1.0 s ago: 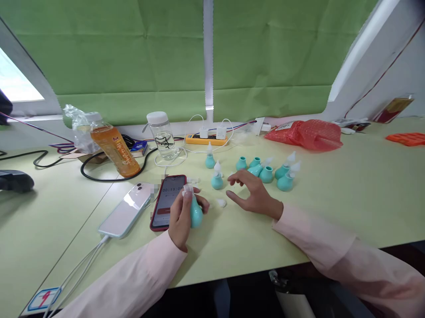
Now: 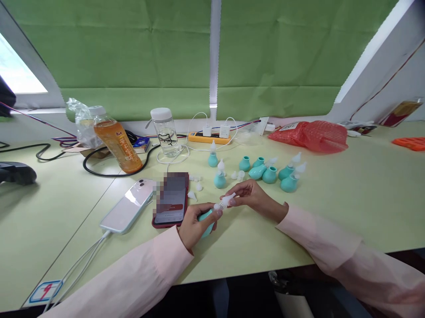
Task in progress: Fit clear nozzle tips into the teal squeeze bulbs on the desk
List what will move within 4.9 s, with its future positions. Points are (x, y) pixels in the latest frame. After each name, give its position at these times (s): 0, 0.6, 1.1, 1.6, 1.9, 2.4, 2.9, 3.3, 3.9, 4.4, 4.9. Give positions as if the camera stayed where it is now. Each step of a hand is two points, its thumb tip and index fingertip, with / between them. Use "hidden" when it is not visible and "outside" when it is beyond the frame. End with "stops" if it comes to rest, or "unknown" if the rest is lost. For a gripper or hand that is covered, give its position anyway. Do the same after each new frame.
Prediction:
teal squeeze bulb: (207, 224) (207, 223) (232, 172) (232, 161) stops
clear plastic nozzle connector: (217, 208) (218, 214) (249, 157) (233, 152) stops
translucent nozzle tip: (227, 201) (226, 207) (259, 148) (234, 145) stops
clear plastic nozzle connector: (195, 178) (195, 178) (195, 178) (195, 178) (195, 178) (202, 180) (211, 184) (212, 201) (210, 204) (214, 206) (216, 209)
left hand: (223, 210)/(219, 226) (221, 219)/(225, 208) (217, 217)/(216, 190) (221, 223)/(226, 223) (223, 226)/(225, 225) (222, 226)/(224, 227) (209, 211)/(203, 211) (213, 207)/(215, 200) (215, 205)/(211, 197) (221, 211)/(216, 202) (222, 211)/(218, 203)
right hand: (230, 205)/(226, 197) (231, 216)/(235, 208) (261, 147)/(261, 144) (231, 147)/(232, 143) (215, 171)/(206, 168) (193, 181)/(195, 182) (208, 189)/(206, 185) (222, 188)/(218, 203) (224, 193)/(222, 193) (226, 207)/(217, 201) (224, 213)/(216, 202)

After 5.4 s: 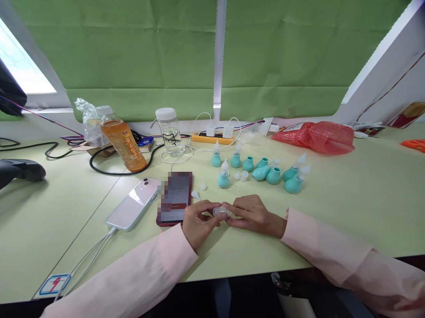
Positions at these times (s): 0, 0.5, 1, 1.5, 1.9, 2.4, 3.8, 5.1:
teal squeeze bulb: (248, 164) (248, 164) (248, 164) (248, 164) (248, 164) (247, 165) (237, 200) (239, 208)
clear plastic nozzle connector: (220, 212) (223, 210) (225, 214) (224, 213) (216, 206) (222, 214) (218, 200) (223, 209)
left hand: (228, 215)/(225, 207) (227, 215)/(225, 208) (229, 218)/(228, 213) (229, 218)/(230, 210) (221, 209)/(222, 193) (227, 216)/(226, 213) (215, 201)/(216, 204) (223, 213)/(226, 206)
right hand: (228, 216)/(221, 207) (225, 211)/(226, 219) (227, 213)/(228, 221) (225, 215)/(228, 221) (244, 174)/(247, 161) (251, 165)/(249, 156) (231, 208)/(233, 195) (233, 223)/(236, 216)

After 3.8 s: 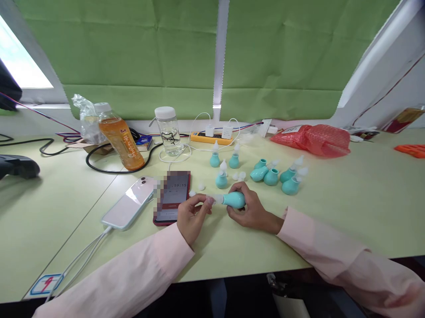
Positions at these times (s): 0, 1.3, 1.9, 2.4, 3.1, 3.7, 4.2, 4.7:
teal squeeze bulb: (235, 201) (236, 208) (239, 216) (216, 208) (211, 209) (208, 214) (206, 216) (205, 217)
clear plastic nozzle connector: (216, 200) (221, 209) (224, 217) (206, 196) (214, 199) (220, 206) (218, 206) (216, 208)
translucent nozzle tip: (236, 176) (236, 176) (236, 176) (236, 176) (237, 178) (229, 200) (227, 201) (225, 203)
left hand: (213, 201)/(213, 204) (221, 214)/(223, 206) (231, 232)/(232, 213) (213, 201)/(208, 199) (217, 205)/(215, 196) (222, 211)/(223, 202) (222, 210)/(224, 202) (219, 212)/(221, 202)
right hand: (229, 208)/(231, 196) (230, 223)/(233, 217) (237, 232)/(232, 232) (233, 187)/(231, 193) (239, 180)/(235, 180) (233, 198)/(231, 197) (232, 200)/(226, 198) (227, 202)/(225, 203)

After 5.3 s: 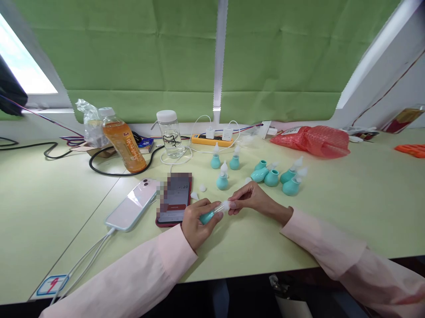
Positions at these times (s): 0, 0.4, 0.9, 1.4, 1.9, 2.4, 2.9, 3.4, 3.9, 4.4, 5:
teal squeeze bulb: (207, 217) (209, 222) (207, 214) (211, 217) (211, 222) (208, 216) (210, 218) (211, 222) (255, 156) (246, 164) (246, 164)
clear plastic nozzle connector: (218, 209) (220, 215) (219, 212) (224, 215) (223, 215) (220, 213) (221, 209) (221, 211) (260, 146) (248, 156) (248, 156)
translucent nozzle tip: (226, 206) (228, 210) (227, 208) (232, 212) (232, 210) (227, 208) (228, 204) (228, 205) (263, 141) (250, 151) (250, 151)
clear plastic nozzle connector: (248, 180) (248, 180) (248, 180) (248, 180) (248, 180) (248, 180) (248, 180) (248, 180) (248, 180) (248, 180) (224, 207)
left hand: (223, 212)/(225, 207) (222, 219)/(226, 209) (220, 216)/(223, 208) (222, 218)/(227, 211) (224, 219)/(228, 209) (220, 218)/(224, 207) (225, 213)/(226, 204) (224, 217)/(227, 205) (225, 223)/(228, 220) (225, 227)/(228, 225) (226, 214)/(227, 200)
right hand: (231, 209)/(228, 205) (235, 211)/(232, 212) (234, 210)/(231, 211) (236, 210)/(240, 214) (237, 217)/(227, 211) (230, 213)/(219, 210) (230, 198)/(229, 210) (227, 201)/(234, 217) (260, 137)/(263, 147) (253, 146)/(257, 147) (230, 210)/(224, 202)

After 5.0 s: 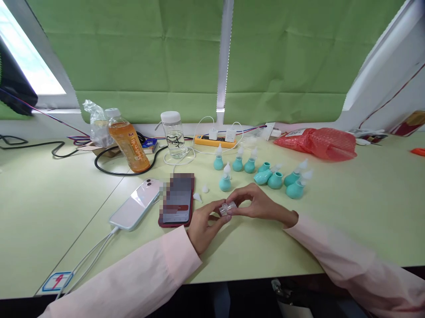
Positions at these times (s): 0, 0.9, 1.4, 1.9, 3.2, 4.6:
right hand: (233, 212)/(227, 204) (231, 209)/(225, 210) (227, 219)/(221, 205) (227, 216)/(223, 201) (229, 218)/(227, 210) (230, 218)/(232, 209)

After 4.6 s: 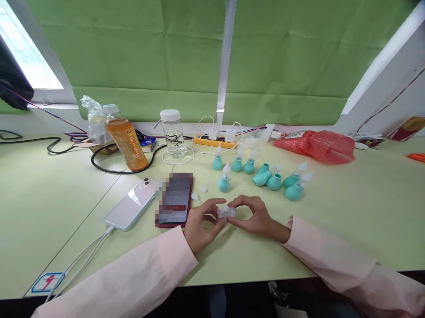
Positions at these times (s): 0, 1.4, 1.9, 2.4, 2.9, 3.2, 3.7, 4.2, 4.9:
clear plastic nozzle connector: (226, 211) (224, 210) (224, 211) (224, 213) (219, 203) (216, 202) (220, 206) (221, 211) (221, 217)
teal squeeze bulb: (262, 178) (262, 178) (262, 178) (262, 178) (229, 215) (233, 210) (239, 212) (238, 211) (239, 218)
left hand: (227, 219)/(227, 203) (225, 217)/(224, 207) (224, 217)/(225, 208) (225, 218)/(225, 208) (218, 207)/(218, 195) (214, 205)/(215, 194) (221, 207)/(220, 197) (224, 215)/(228, 211) (219, 203)/(212, 231)
right hand: (228, 219)/(231, 210) (235, 216)/(231, 202) (273, 176)/(271, 173) (281, 183)/(277, 181) (232, 224)/(228, 208) (230, 217)/(225, 205) (233, 212)/(230, 207) (226, 222)/(228, 211) (233, 221)/(230, 216)

